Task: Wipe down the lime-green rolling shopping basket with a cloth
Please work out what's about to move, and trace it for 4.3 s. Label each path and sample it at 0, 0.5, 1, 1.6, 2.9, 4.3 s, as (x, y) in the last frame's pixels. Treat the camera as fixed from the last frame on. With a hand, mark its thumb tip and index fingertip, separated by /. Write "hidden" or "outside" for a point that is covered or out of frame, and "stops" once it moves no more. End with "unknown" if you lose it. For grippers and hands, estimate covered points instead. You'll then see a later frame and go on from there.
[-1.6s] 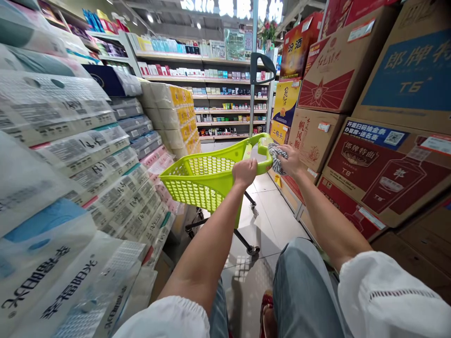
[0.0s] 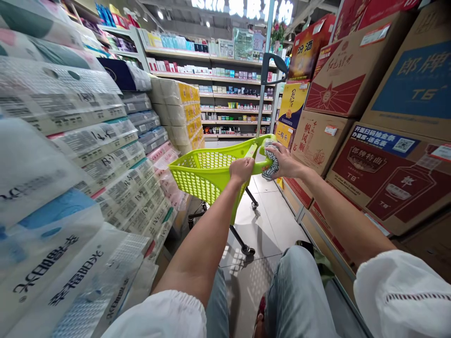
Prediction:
lime-green rolling shopping basket: (221, 172) (221, 173) (222, 173) (230, 179) (245, 180) (238, 175)
gray-and-white striped cloth: (271, 162) (263, 159) (260, 159) (259, 161) (252, 158) (241, 151)
left hand: (252, 158)/(251, 171) (253, 158)/(251, 170) (252, 159)/(250, 171) (238, 160)/(238, 171) (243, 155)/(239, 165) (235, 149)/(231, 157)
right hand: (271, 180)/(266, 150) (264, 164)/(258, 156) (259, 162)/(256, 157) (256, 158)/(257, 156) (252, 159)/(253, 151) (241, 153)/(239, 148)

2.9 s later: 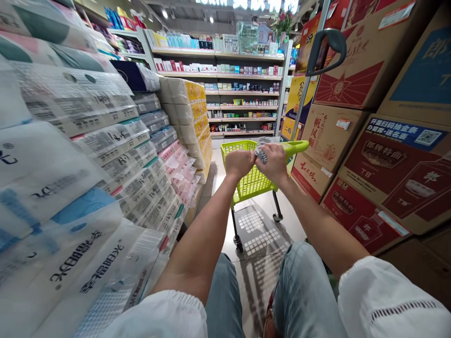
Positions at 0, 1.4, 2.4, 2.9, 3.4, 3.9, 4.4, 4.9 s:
lime-green rolling shopping basket: (254, 176) (247, 171) (243, 172) (242, 172) (241, 171) (242, 171) (241, 172) (239, 173)
gray-and-white striped cloth: (261, 154) (250, 147) (247, 149) (244, 147) (257, 150) (263, 151) stops
left hand: (252, 151)/(248, 161) (244, 145)/(240, 153) (240, 146)/(236, 154) (239, 147)/(235, 154) (232, 146)/(228, 156) (247, 145)/(243, 153) (244, 146)/(241, 153) (242, 146)/(239, 153)
right hand: (262, 155)/(262, 147) (250, 149)/(248, 144) (245, 150)/(244, 144) (242, 149)/(243, 144) (254, 147)/(256, 143) (261, 149)/(262, 145) stops

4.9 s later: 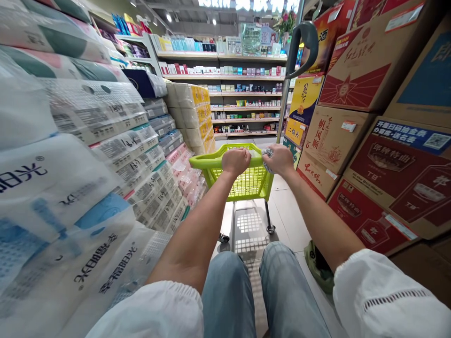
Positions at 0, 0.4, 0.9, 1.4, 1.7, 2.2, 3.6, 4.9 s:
lime-green rolling shopping basket: (246, 177) (245, 175) (251, 175) (257, 177) (257, 176) (255, 175) (270, 171) (274, 173)
gray-and-white striped cloth: (268, 157) (273, 159) (272, 162) (274, 162) (278, 159) (275, 160) (263, 168) (251, 153)
left hand: (249, 151)/(245, 157) (244, 149)/(242, 160) (265, 147)/(261, 156) (265, 152)/(260, 162) (264, 152)/(259, 163) (260, 154)/(255, 166) (250, 154)/(243, 165) (246, 101)/(246, 106)
right hand: (265, 155)/(265, 151) (269, 155)/(270, 153) (268, 157)/(267, 158) (273, 158)/(271, 153) (278, 156)/(275, 152) (275, 158)/(271, 154) (263, 169)/(267, 160) (247, 145)/(247, 142)

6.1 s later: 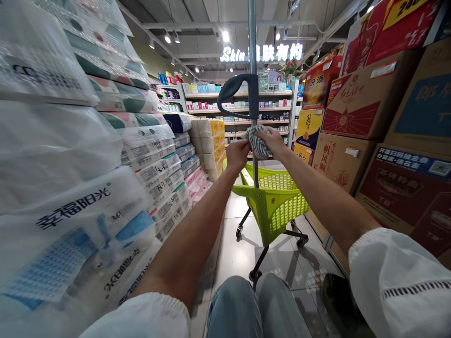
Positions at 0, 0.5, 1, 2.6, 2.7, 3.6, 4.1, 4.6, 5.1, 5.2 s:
gray-and-white striped cloth: (258, 141) (261, 177) (260, 183) (255, 192) (250, 192) (241, 192) (240, 196) (243, 193) (244, 212) (243, 203)
left hand: (251, 144)/(255, 148) (253, 176)/(255, 179) (252, 181)/(254, 183) (232, 195)/(230, 191) unknown
right hand: (254, 133)/(256, 133) (257, 171)/(257, 167) (256, 178)/(256, 173) (254, 199)/(254, 189) (248, 199)/(247, 190) (239, 201)/(239, 194) (239, 204)/(238, 195) (243, 205)/(241, 196) (245, 218)/(242, 215) (244, 210)/(241, 205)

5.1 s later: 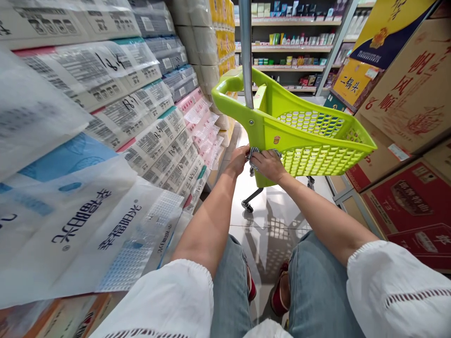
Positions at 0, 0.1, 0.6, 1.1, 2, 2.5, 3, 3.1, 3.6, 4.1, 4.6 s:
lime-green rolling shopping basket: (290, 137) (290, 138) (291, 138) (290, 137) (292, 137) (293, 135) (295, 134) (295, 133) (297, 131) (304, 133) (307, 129)
gray-and-white striped cloth: (254, 156) (255, 142) (253, 153) (256, 161) (259, 135) (256, 122) (256, 130) (257, 130) (267, 110) (277, 122) (284, 121)
left hand: (253, 146)/(252, 150) (253, 147)/(253, 150) (253, 145)/(252, 149) (252, 146)/(252, 149) (255, 152)/(255, 154) (250, 137)/(252, 138) unknown
right hand: (255, 163)/(251, 159) (255, 152)/(251, 146) (254, 161)/(251, 158) (256, 170)/(253, 167) (257, 148)/(255, 140) (255, 140)/(253, 129) (254, 144)/(253, 135) (255, 144)/(254, 134) (264, 119)/(268, 105) (273, 117)/(273, 112) (284, 121)/(287, 114)

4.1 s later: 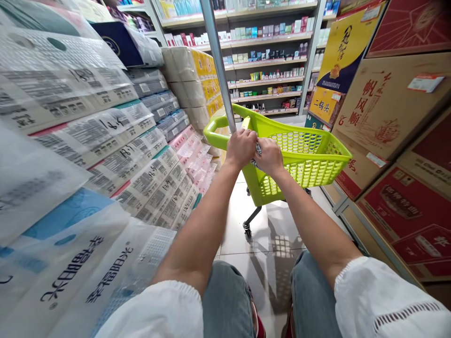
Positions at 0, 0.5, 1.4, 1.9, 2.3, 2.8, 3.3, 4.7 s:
lime-green rolling shopping basket: (282, 158) (284, 154) (272, 157) (266, 155) (266, 155) (263, 156) (262, 155) (259, 152)
gray-and-white striped cloth: (258, 150) (265, 148) (273, 155) (267, 157) (283, 158) (284, 159) (278, 159) (288, 161)
left hand: (257, 139)/(258, 142) (267, 144)/(259, 149) (255, 147)/(248, 152) (265, 151)/(262, 156) (265, 151)/(262, 156) (262, 151)/(259, 157) (261, 151)/(259, 157) (278, 154)/(276, 161)
right hand: (254, 148)/(254, 142) (264, 149)/(267, 142) (271, 158)/(274, 149) (267, 159)/(269, 152) (280, 161)/(284, 154) (281, 162)/(284, 156) (277, 163)/(279, 155) (288, 163)/(290, 157)

